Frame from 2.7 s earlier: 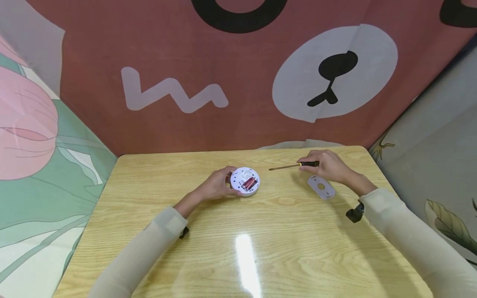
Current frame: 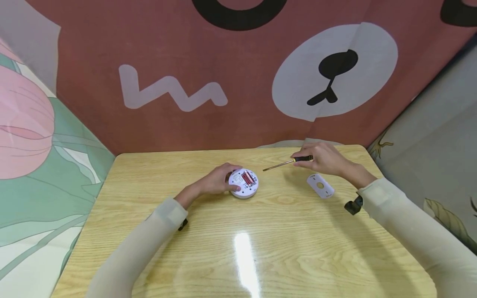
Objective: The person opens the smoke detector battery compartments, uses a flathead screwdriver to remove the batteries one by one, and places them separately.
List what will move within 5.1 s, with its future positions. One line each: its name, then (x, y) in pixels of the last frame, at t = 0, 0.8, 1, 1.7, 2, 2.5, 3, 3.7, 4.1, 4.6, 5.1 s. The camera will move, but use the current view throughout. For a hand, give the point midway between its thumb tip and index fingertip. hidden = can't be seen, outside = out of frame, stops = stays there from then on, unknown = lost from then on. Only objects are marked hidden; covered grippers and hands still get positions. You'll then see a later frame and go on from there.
black and yellow screwdriver: (294, 161) (288, 160) (286, 161) (278, 161) (276, 161) (273, 161) (264, 163) (270, 160) (275, 161) (280, 166) (281, 172)
right hand: (294, 162) (290, 163) (288, 163) (281, 163) (279, 163) (280, 164) (273, 156) (279, 159) (279, 165) (281, 167) (283, 174)

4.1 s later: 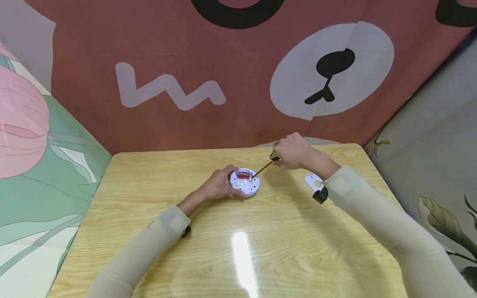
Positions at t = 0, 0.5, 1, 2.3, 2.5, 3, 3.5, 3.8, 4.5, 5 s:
black and yellow screwdriver: (273, 160) (277, 164) (279, 171) (279, 176) (279, 176) (280, 176) (284, 173) (289, 165) (293, 155) (294, 151)
right hand: (277, 164) (278, 166) (281, 173) (279, 178) (279, 178) (280, 178) (284, 175) (289, 168) (294, 158) (295, 153)

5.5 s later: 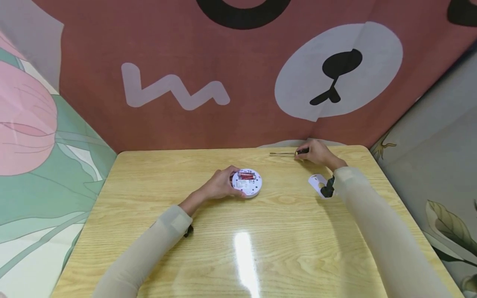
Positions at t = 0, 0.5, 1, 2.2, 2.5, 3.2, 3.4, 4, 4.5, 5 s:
right hand: (298, 155) (298, 157) (297, 157) (264, 162) (258, 170) (249, 179) (248, 179) (248, 179) (251, 178) (253, 174)

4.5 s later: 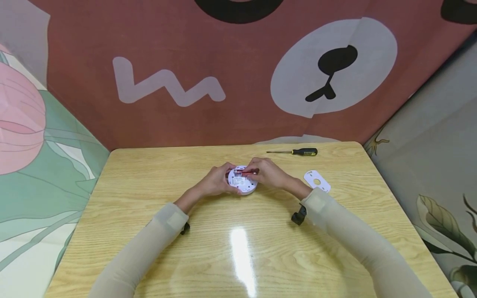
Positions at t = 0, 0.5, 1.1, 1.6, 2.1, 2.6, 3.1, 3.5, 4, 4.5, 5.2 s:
red battery: (247, 174) (252, 170) (254, 167) (264, 164) (274, 160) (289, 157) (298, 158) (303, 160) (304, 161) (304, 161) hidden
right hand: (247, 175) (249, 172) (254, 168) (262, 165) (274, 162) (287, 158) (296, 159) (301, 161) (304, 162) (303, 162) (300, 157)

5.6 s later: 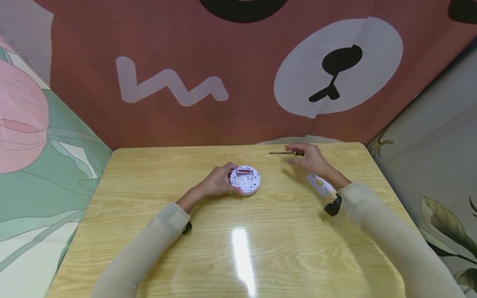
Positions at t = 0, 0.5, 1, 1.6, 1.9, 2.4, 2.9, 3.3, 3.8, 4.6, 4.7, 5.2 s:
red battery: (244, 172) (244, 172) (244, 172) (245, 172) (245, 172) (246, 171) (248, 168) (253, 167) (264, 163) (289, 158) (292, 159) (310, 159)
right hand: (288, 154) (269, 158) (255, 166) (245, 173) (243, 174) (241, 173) (243, 170) (249, 168) (261, 165) (286, 160) (290, 161) (308, 161)

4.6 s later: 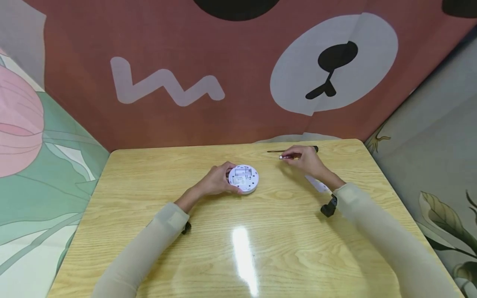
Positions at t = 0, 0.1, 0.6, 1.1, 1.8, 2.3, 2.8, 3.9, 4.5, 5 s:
red battery: (287, 156) (290, 157) (308, 157) (320, 158) stops
right hand: (284, 159) (287, 159) (306, 159) (318, 159) (320, 161) (321, 161) (322, 159) (320, 181) (319, 183) (317, 179)

